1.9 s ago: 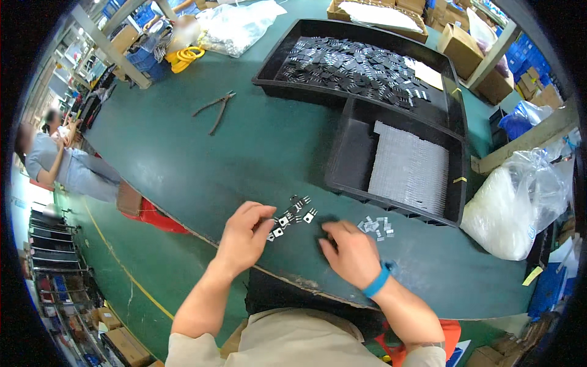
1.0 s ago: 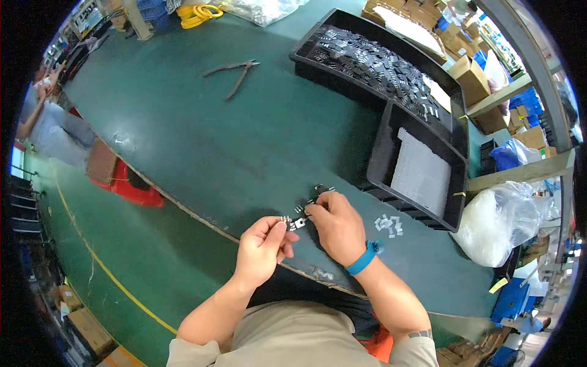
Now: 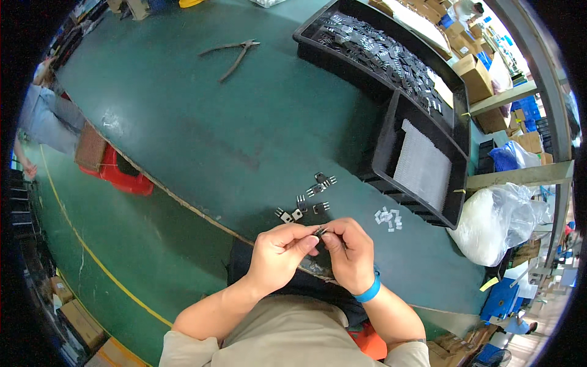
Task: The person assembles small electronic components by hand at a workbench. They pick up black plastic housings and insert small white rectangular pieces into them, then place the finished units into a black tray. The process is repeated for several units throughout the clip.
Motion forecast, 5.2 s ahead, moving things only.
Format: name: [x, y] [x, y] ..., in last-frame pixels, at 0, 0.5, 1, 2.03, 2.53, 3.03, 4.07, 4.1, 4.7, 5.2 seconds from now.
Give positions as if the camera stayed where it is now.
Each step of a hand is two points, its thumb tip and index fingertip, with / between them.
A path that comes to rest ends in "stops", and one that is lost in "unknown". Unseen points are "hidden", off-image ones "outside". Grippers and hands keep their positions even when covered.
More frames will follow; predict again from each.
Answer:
stack of black three-pin components: [319, 233] [303, 229] [313, 233] [286, 227] [291, 224] [301, 232] [309, 231] [308, 232] [261, 210] [319, 234]
left hand: [314, 238]/[319, 229] [301, 238]/[303, 229] [309, 242]/[310, 237] [287, 237]/[285, 228] [290, 233]/[289, 224] [301, 241]/[298, 228] [307, 241]/[304, 226] [307, 242]/[304, 227] [262, 222]/[261, 213] [319, 247]/[314, 228]
right hand: [323, 235]/[325, 231] [326, 216]/[328, 205] [321, 238]/[323, 229] [308, 220]/[315, 215] [314, 227]/[319, 223] [307, 238]/[311, 234] [317, 238]/[318, 234] [318, 239]/[319, 236] [289, 224]/[296, 217] [329, 243]/[324, 236]

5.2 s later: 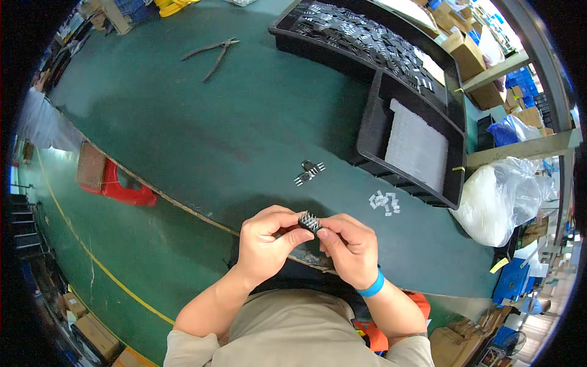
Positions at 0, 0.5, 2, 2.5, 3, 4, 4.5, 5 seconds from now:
stack of black three-pin components: [309, 223] [332, 227] [362, 249] stops
small white sleeve: hidden [385, 211] [369, 241] [364, 242] hidden hidden hidden hidden
small white sleeve: hidden hidden [391, 213] [391, 213] [387, 214] [374, 242] [374, 241] hidden
left hand: [310, 236]/[304, 217] [330, 241]/[332, 224] [355, 261]/[362, 240] [355, 263]/[362, 241] [355, 263]/[364, 242] [356, 262]/[363, 243] [357, 260]/[364, 242] [354, 264]/[364, 243]
right hand: [320, 231]/[314, 224] [385, 222]/[388, 215] [376, 247]/[378, 242] [386, 245]/[381, 237] [389, 221]/[392, 215] [379, 249]/[378, 244] [381, 252]/[379, 245] [378, 228]/[378, 219]

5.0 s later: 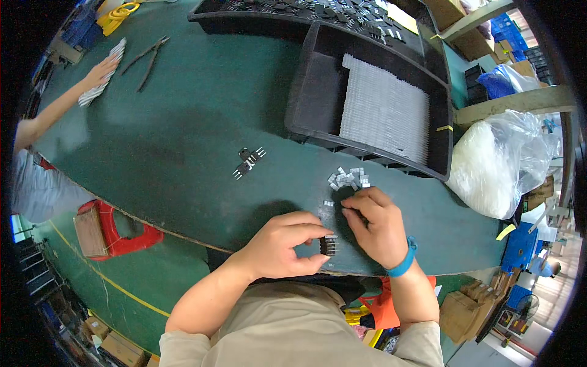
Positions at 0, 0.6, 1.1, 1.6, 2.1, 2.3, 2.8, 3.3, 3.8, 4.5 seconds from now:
small white sleeve: [328, 204] [339, 230] [334, 236] [332, 237] hidden hidden hidden hidden hidden hidden
small white sleeve: hidden hidden hidden hidden hidden [355, 184] [340, 239] [334, 239] [333, 239] hidden
left hand: [321, 258]/[329, 234] [323, 258]/[329, 233] [322, 255]/[328, 233] [322, 255]/[328, 232] [323, 257]/[331, 232] [323, 257]/[331, 232] [325, 258]/[329, 231] [324, 256]/[329, 230] [323, 255]/[329, 232] [326, 247]/[330, 224]
right hand: [348, 213]/[347, 202] [347, 236]/[351, 228] [341, 241]/[344, 235] [356, 249]/[344, 233] [365, 196]/[369, 188] [359, 191]/[363, 187] [349, 245]/[352, 237] [351, 244]/[348, 236] [361, 241]/[351, 230] [371, 189]/[376, 185]

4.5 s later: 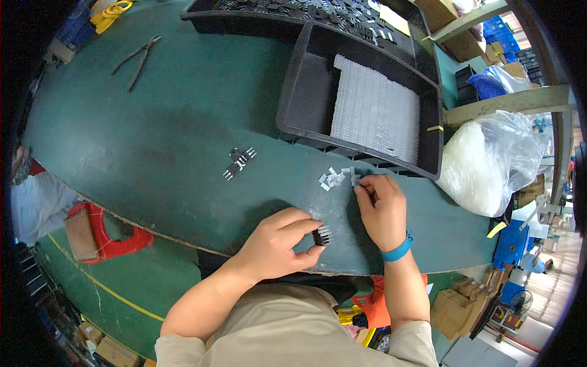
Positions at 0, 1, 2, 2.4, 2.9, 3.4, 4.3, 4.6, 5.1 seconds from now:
small white sleeve: [356, 183] [339, 239] [324, 237] hidden hidden hidden hidden hidden hidden
small white sleeve: hidden hidden hidden [354, 174] [344, 230] [327, 241] [324, 240] hidden hidden
small white sleeve: hidden hidden hidden hidden [350, 187] [350, 187] [350, 186] [335, 233] [325, 243]
right hand: [360, 189]/[365, 184] [343, 243]/[346, 237] [348, 242]/[339, 231] [359, 183]/[361, 175] [343, 234]/[351, 228] [338, 246]/[335, 238] [355, 191]/[357, 186] [338, 237]/[344, 230] [330, 249]/[336, 241]

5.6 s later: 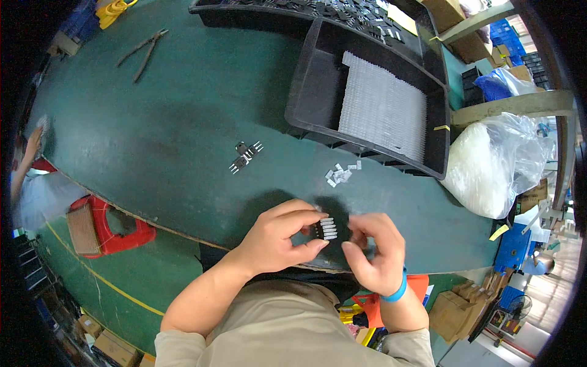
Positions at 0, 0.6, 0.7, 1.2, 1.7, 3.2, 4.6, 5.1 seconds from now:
stack of black three-pin components: [326, 229] [328, 232] [337, 240] [362, 254] [383, 81] [341, 71] stops
left hand: [321, 243]/[324, 217] [315, 247]/[326, 212] [314, 253]/[322, 204] [321, 258]/[340, 232] [333, 86]/[342, 69] [309, 79]/[306, 59] [301, 76]/[296, 78] [354, 43]/[349, 36]
right hand: [348, 246]/[351, 221] [324, 246]/[337, 216] [327, 249]/[348, 216] [332, 257]/[362, 213] [313, 263]/[311, 217] [314, 268]/[306, 231] [315, 266]/[309, 236] [324, 256]/[319, 234]

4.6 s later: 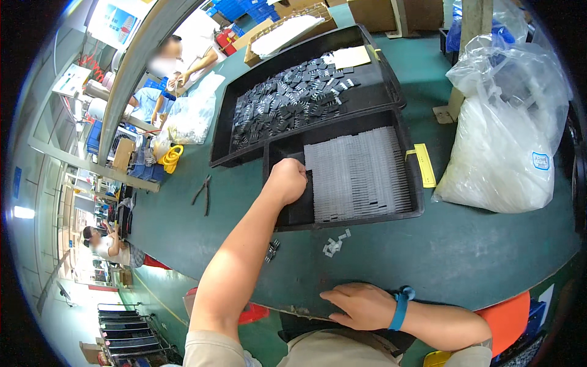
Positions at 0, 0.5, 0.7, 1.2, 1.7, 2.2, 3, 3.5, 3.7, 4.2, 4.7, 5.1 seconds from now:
black three-pin component: hidden hidden hidden [290, 251] [277, 254] [278, 268] [276, 282] [289, 282] [286, 283] [285, 287] [283, 281] [281, 279]
black three-pin component: [247, 268] [247, 268] [247, 268] [247, 268] [247, 268] [254, 271] [262, 275] [255, 285] [261, 286] [258, 290] [257, 284] [256, 283]
black three-pin component: [262, 263] [262, 263] [262, 263] [262, 263] [262, 263] [262, 263] [262, 263] [262, 263] [262, 263] [262, 263] [284, 262] [261, 283]
left hand: [300, 175]/[300, 176] [275, 159]/[279, 149] [253, 230]/[257, 219] [289, 260]/[289, 247] [269, 247]/[276, 244] [280, 275]/[280, 260] [276, 287]/[279, 280] [288, 289]/[291, 281] [288, 291]/[285, 283] [286, 292]/[282, 285] [282, 287]/[281, 283] [281, 286]/[281, 282]
right hand: [332, 318]/[324, 296] [338, 310]/[331, 293] [350, 273]/[348, 258] [332, 275]/[321, 260] [316, 274]/[306, 260] [287, 289]/[280, 277] [295, 271]/[286, 261] [282, 285]/[286, 283] [290, 286]/[292, 282] [289, 289]/[289, 286] [301, 262]/[310, 259] [285, 285]/[288, 280]

